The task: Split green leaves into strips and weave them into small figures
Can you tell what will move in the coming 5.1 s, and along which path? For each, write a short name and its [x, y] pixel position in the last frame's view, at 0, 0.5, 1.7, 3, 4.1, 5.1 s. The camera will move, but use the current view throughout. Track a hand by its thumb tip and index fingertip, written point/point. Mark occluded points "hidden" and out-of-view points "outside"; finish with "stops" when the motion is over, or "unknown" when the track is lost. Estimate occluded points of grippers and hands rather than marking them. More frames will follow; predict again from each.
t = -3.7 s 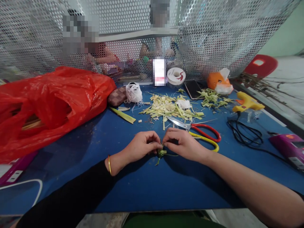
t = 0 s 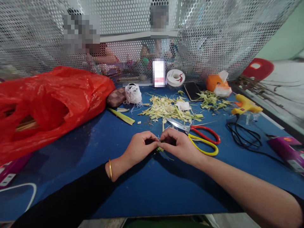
right hand: [161, 142]/[162, 143] [164, 139]/[166, 142] [170, 144]/[169, 150] [164, 147]/[164, 149] [165, 144]/[157, 141] [166, 141]/[161, 140]

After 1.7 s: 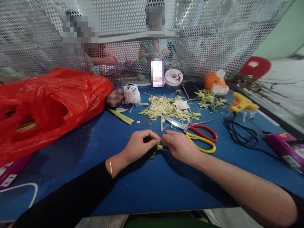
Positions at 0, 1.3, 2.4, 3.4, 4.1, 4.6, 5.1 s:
left hand: [158, 141]/[158, 143] [158, 144]/[158, 145] [156, 145]/[157, 146] [154, 140]/[158, 141] [153, 138]/[157, 137] [149, 137]/[156, 130] [151, 139]/[154, 141]
right hand: [169, 142]/[167, 149] [162, 146]/[163, 148] [164, 142]/[156, 140] [164, 140]/[160, 139] [173, 142]/[168, 149] [164, 148]/[161, 153] [162, 143]/[160, 146]

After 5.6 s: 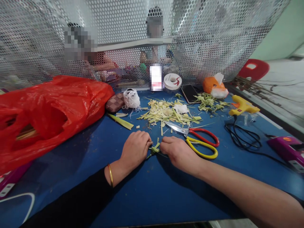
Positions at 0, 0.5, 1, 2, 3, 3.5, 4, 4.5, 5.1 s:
small woven green leaf figure: [155, 149] [159, 148] [164, 138] [160, 143] [141, 134] [135, 130] [135, 129] [136, 129] [137, 131]
scissors with red and yellow handles: [190, 134] [190, 134] [190, 134] [190, 134] [188, 135] [184, 128] [174, 150] [173, 150] [170, 150]
left hand: [152, 142]/[149, 145] [143, 132]/[139, 133] [167, 138]/[163, 140] [165, 143]/[164, 143] [145, 130]/[144, 133] [139, 125]/[139, 129] [138, 125]/[138, 129] [139, 125]/[139, 127] [143, 127]/[142, 132]
right hand: [171, 151]/[167, 157] [166, 140]/[167, 143] [171, 135]/[171, 140] [168, 137]/[170, 140] [201, 140]/[188, 130] [179, 135]/[173, 127] [177, 157]/[164, 147] [173, 158]/[165, 155] [162, 161]/[166, 159]

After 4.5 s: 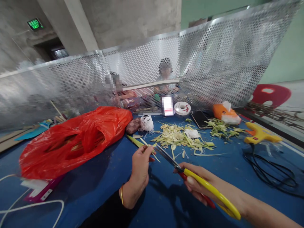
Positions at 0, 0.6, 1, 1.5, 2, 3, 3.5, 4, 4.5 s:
small woven green leaf figure: [152, 149] [153, 151] [155, 152] [155, 153] [159, 152] [175, 162] [175, 163] [176, 163] [178, 166]
scissors with red and yellow handles: [184, 172] [182, 173] [179, 173] [178, 174] [188, 159] [192, 156] stops
left hand: [154, 146]/[154, 148] [157, 148]/[157, 153] [159, 150]/[159, 155] [159, 150]/[159, 154] [160, 147]/[160, 152] [176, 164]/[174, 162] [177, 163]/[177, 163] [178, 164]/[177, 161] [180, 166]/[180, 164]
right hand: [183, 178]/[177, 178] [173, 180]/[178, 182] [171, 180]/[177, 183] [168, 180]/[173, 184] [185, 165]/[182, 154] [178, 165]/[179, 166] [183, 164]/[180, 167] [183, 161]/[183, 167] [184, 165]/[183, 171]

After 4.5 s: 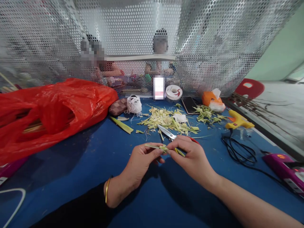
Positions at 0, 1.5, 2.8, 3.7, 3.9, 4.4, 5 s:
small woven green leaf figure: [163, 149] [163, 150] [165, 150] [168, 158] [167, 157] [169, 157] [163, 146]
left hand: [166, 149]/[166, 147] [166, 151]/[164, 153] [167, 152]/[165, 151] [171, 161]/[168, 159] [169, 161]/[168, 159] [170, 157]/[167, 158] [163, 147]/[160, 147]
right hand: [170, 148]/[168, 153] [171, 156]/[164, 159] [171, 151]/[171, 156] [172, 156]/[174, 159] [171, 156]/[173, 160] [171, 150]/[171, 153] [177, 139]/[174, 141]

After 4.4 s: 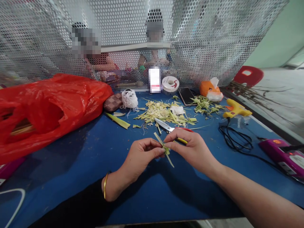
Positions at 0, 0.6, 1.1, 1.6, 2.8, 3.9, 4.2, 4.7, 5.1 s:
small woven green leaf figure: [165, 149] [159, 140] [162, 143] [160, 141] [159, 148] [148, 132] [145, 129] [142, 128] [128, 122]
scissors with red and yellow handles: [175, 133] [175, 133] [175, 133] [175, 133] [175, 133] [173, 134] [171, 128] [170, 130] [173, 133]
left hand: [167, 150]/[164, 151] [159, 140]/[156, 140] [162, 144]/[160, 142] [163, 144]/[160, 138] [161, 144]/[159, 143] [148, 134]/[148, 134] [145, 131]/[142, 131] [140, 128]/[140, 129] [127, 121]/[127, 123]
right hand: [167, 143]/[167, 146] [173, 131]/[170, 134] [163, 145]/[165, 151] [163, 143]/[164, 148] [164, 148]/[163, 147] [185, 140]/[176, 130] [180, 135]/[172, 120] [166, 139]/[167, 124] [172, 148]/[169, 125]

